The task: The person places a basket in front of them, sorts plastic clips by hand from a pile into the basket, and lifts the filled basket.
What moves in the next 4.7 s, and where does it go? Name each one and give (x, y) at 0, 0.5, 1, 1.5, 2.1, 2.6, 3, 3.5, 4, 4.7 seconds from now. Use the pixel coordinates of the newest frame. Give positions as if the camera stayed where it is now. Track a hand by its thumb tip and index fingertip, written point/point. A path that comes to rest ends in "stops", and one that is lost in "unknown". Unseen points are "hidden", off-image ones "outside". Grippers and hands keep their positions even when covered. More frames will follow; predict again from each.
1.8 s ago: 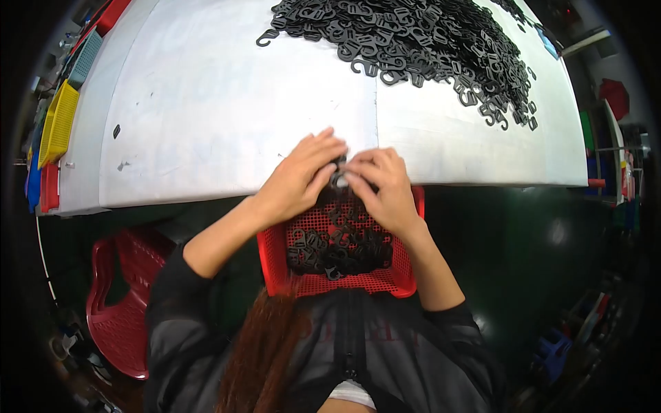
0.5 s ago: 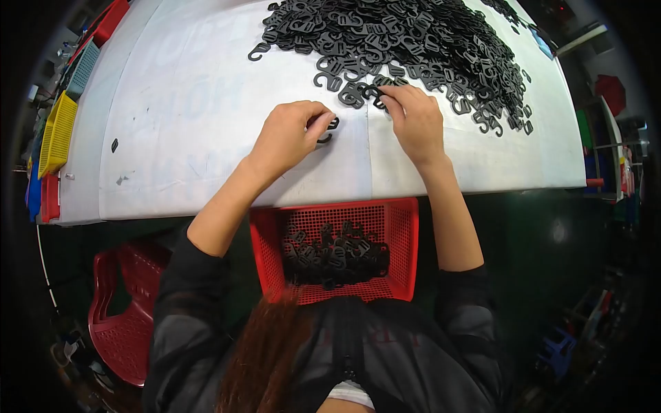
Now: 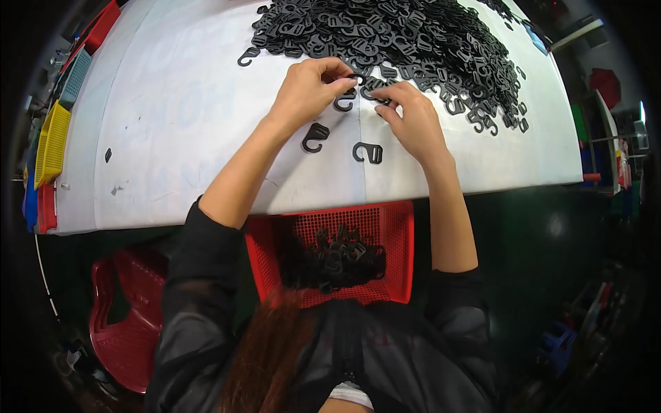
black plastic hook clip: (376, 91) (353, 113) (361, 118) (349, 129) (349, 129) (349, 129) hidden hidden hidden hidden
black plastic hook clip: hidden (316, 86) (308, 103) (308, 103) (308, 103) (308, 103) hidden hidden hidden hidden
black plastic hook clip: hidden hidden (282, 110) (271, 112) (271, 112) (276, 161) (281, 204) (273, 199) (273, 199) hidden
black plastic hook clip: hidden hidden hidden (386, 95) (393, 107) (362, 105) (338, 200) hidden hidden hidden
left hand: (354, 86)/(348, 80) (315, 94)/(302, 78) (289, 116)/(297, 100) (370, 103)/(376, 82) (390, 100)/(390, 89) (309, 70)/(303, 66) (317, 159)/(319, 145) (324, 77)/(322, 71) (330, 90)/(326, 84) (311, 191)/(309, 162)
right hand: (379, 109)/(375, 97) (357, 109)/(355, 99) (369, 125)/(365, 107) (386, 114)/(398, 91) (398, 105)/(404, 100) (355, 128)/(369, 103) (352, 194)/(352, 184) (352, 88)/(355, 66) (348, 100)/(342, 86) (372, 93)/(368, 85)

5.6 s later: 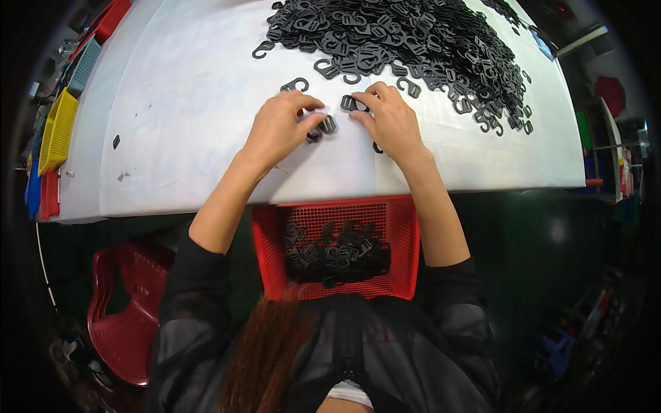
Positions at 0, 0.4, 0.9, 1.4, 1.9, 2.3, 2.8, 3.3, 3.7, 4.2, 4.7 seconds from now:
black plastic hook clip: (409, 88) (403, 86) (356, 163) stops
black plastic hook clip: (295, 87) (300, 85) (308, 129) (308, 129) (308, 129) (308, 129) (308, 129) (308, 129) (308, 129) (308, 129) hidden
black plastic hook clip: (353, 103) (334, 159) (334, 159) (334, 159) (334, 159) (334, 159) (334, 159) (334, 159) (334, 159) (334, 159) (338, 175)
black plastic hook clip: hidden hidden (401, 103) (365, 171) stops
black plastic hook clip: hidden hidden hidden (379, 75) (392, 125) (392, 125) (392, 125) (392, 125) (392, 125) (392, 125) hidden
black plastic hook clip: hidden hidden hidden hidden hidden hidden (410, 100) (390, 103) (371, 106) (371, 106) hidden
black plastic hook clip: hidden hidden hidden hidden hidden hidden (363, 73) (366, 71) (366, 63) (362, 87) hidden
left hand: (321, 114)/(320, 107) (300, 91)/(300, 80) (332, 74)/(333, 64) (336, 85)/(333, 68) (330, 90)/(326, 75) (342, 65)/(345, 56) (332, 71)/(330, 60) (299, 76)/(295, 72) (336, 73)/(327, 67) (305, 72)/(304, 61) (341, 148)/(352, 123)
right hand: (354, 114)/(358, 99) (391, 97)/(397, 88) (387, 107)/(385, 97) (388, 71)/(389, 67) (360, 72)/(367, 52) (366, 78)/(373, 73) (420, 95)/(424, 91) (365, 75)/(367, 63) (368, 76)/(372, 64) (402, 79)/(397, 73) (368, 152)/(370, 124)

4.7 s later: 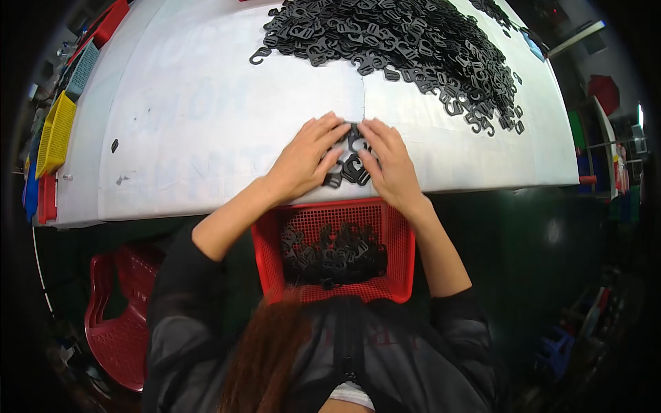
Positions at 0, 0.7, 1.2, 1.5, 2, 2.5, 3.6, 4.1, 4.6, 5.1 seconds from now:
black plastic hook clip: hidden hidden (371, 132) (375, 135) (340, 165) (340, 165) (340, 165) (342, 170) hidden hidden
black plastic hook clip: hidden hidden (381, 120) (383, 119) (375, 162) (375, 162) (375, 162) (371, 175) hidden hidden
black plastic hook clip: hidden hidden (335, 115) (335, 115) (336, 115) (338, 140) (338, 140) hidden hidden hidden
black plastic hook clip: hidden hidden (369, 99) (369, 99) (370, 98) (373, 141) hidden hidden hidden hidden
left hand: (337, 151)/(346, 126) (348, 141)/(359, 124) (323, 136)/(326, 111) (367, 140)/(375, 120) (338, 125)/(338, 107) (329, 107)/(332, 92) (292, 120)/(295, 115) (335, 155)/(343, 131) (346, 80)/(349, 63) (322, 167)/(332, 132)
right hand: (362, 154)/(364, 127) (449, 93)/(463, 89) (394, 106)/(389, 96) (388, 127)/(388, 115) (373, 108)/(377, 94) (356, 101)/(363, 89) (304, 84)/(306, 79) (354, 149)/(352, 133) (377, 63)/(366, 51) (379, 114)/(370, 98)

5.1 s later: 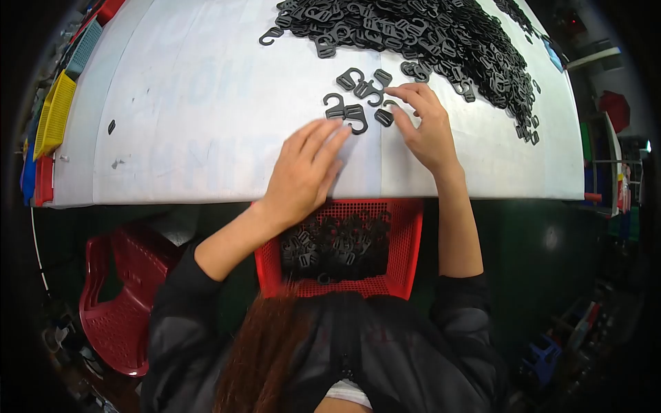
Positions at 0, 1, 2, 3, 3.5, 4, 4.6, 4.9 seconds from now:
black plastic hook clip: (386, 114) (388, 152) (388, 152) (388, 152) (381, 157) hidden hidden hidden
black plastic hook clip: (355, 118) (355, 118) (355, 118) (355, 118) (332, 157) hidden hidden hidden
black plastic hook clip: hidden (363, 116) (378, 121) (378, 121) (367, 123) hidden hidden hidden
black plastic hook clip: hidden hidden hidden hidden hidden hidden (381, 115) (395, 122)
left hand: (333, 164)/(347, 128) (353, 124)/(353, 109) (376, 65)/(377, 54) (370, 69)/(376, 61) (352, 109)/(355, 100) (360, 63)/(365, 47) (329, 109)/(338, 96) (322, 107)/(329, 101)
right hand: (398, 112)/(391, 93) (381, 126)/(384, 110) (413, 50)/(413, 46) (410, 94)/(408, 87) (366, 115)/(367, 105) (443, 83)/(439, 69) (382, 120)/(383, 102) (397, 132)/(394, 113)

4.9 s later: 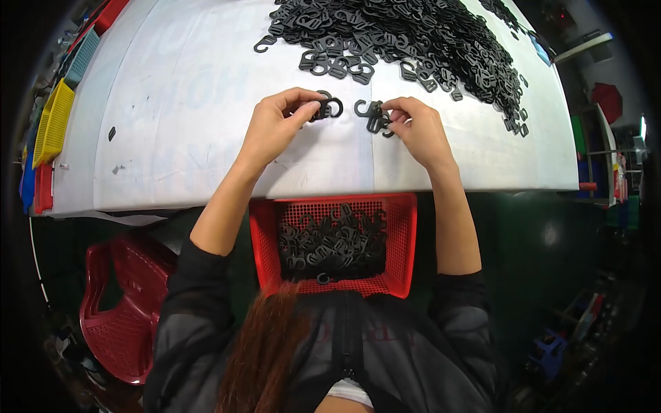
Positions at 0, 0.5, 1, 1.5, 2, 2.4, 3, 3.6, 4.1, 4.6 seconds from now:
black plastic hook clip: (384, 120) (385, 127) (401, 147) (399, 153) (417, 147) (414, 150) (410, 155) stops
black plastic hook clip: (377, 125) (377, 125) (370, 135) (368, 142) stops
black plastic hook clip: (327, 108) hidden hidden hidden (331, 124) (332, 136) (313, 146) stops
black plastic hook clip: hidden hidden hidden hidden (329, 103) (330, 95) (342, 122) stops
black plastic hook clip: hidden hidden (309, 103) (309, 103) (309, 103) (309, 103) (321, 117) (320, 124) stops
black plastic hook clip: hidden hidden hidden hidden hidden hidden hidden (345, 86) (334, 99) (334, 99)
left hand: (315, 107)/(321, 102) (349, 121)/(361, 98) (368, 140)/(374, 123) (364, 118)/(371, 106) (332, 91)/(335, 77) (320, 144)/(327, 125) (312, 111)/(316, 101) (335, 87)/(340, 76) (299, 63)/(303, 53) (323, 70)/(322, 57)
right hand: (387, 129)/(383, 111) (394, 132)/(396, 123) (411, 145)/(409, 133) (408, 141)/(407, 136) (405, 156)/(411, 141) (330, 100)/(329, 84) (357, 83)/(365, 63) (391, 86)/(393, 78) (365, 72)/(365, 68) (335, 66)/(343, 55)

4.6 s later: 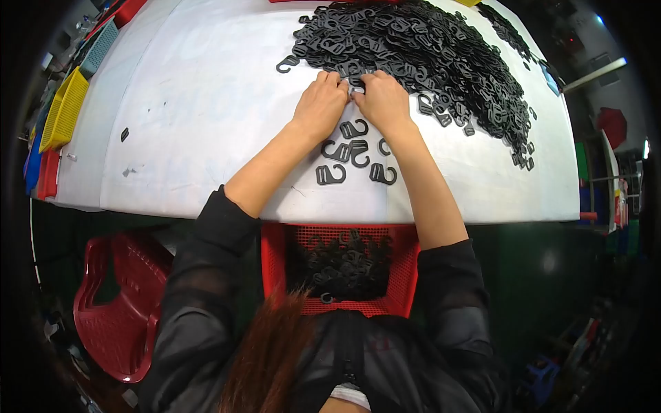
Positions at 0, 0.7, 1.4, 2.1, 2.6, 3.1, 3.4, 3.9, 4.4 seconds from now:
black plastic hook clip: hidden hidden hidden hidden (345, 155) (341, 147) (346, 174) (347, 185) (347, 185)
black plastic hook clip: hidden hidden hidden hidden hidden (414, 156) (413, 153) (398, 189) (398, 189)
black plastic hook clip: hidden hidden hidden hidden (370, 142) (368, 146) (368, 146) (365, 152) (356, 165)
black plastic hook clip: hidden hidden hidden hidden (344, 132) (337, 122) (337, 122) (337, 122) (341, 113)
left hand: (344, 98)/(344, 84) (347, 122)/(356, 105) (349, 211)/(359, 198) (362, 121)/(375, 91) (345, 162)/(350, 137) (329, 158)/(341, 142) (334, 168)/(347, 160) (357, 157)/(361, 143) (336, 128)/(337, 112)
right hand: (357, 95)/(365, 84) (381, 120)/(378, 110) (375, 228)/(371, 209) (370, 135)/(389, 97) (374, 161)/(383, 141) (405, 112)/(407, 104) (414, 131)/(413, 128) (397, 141)/(394, 129) (416, 167)/(421, 148)

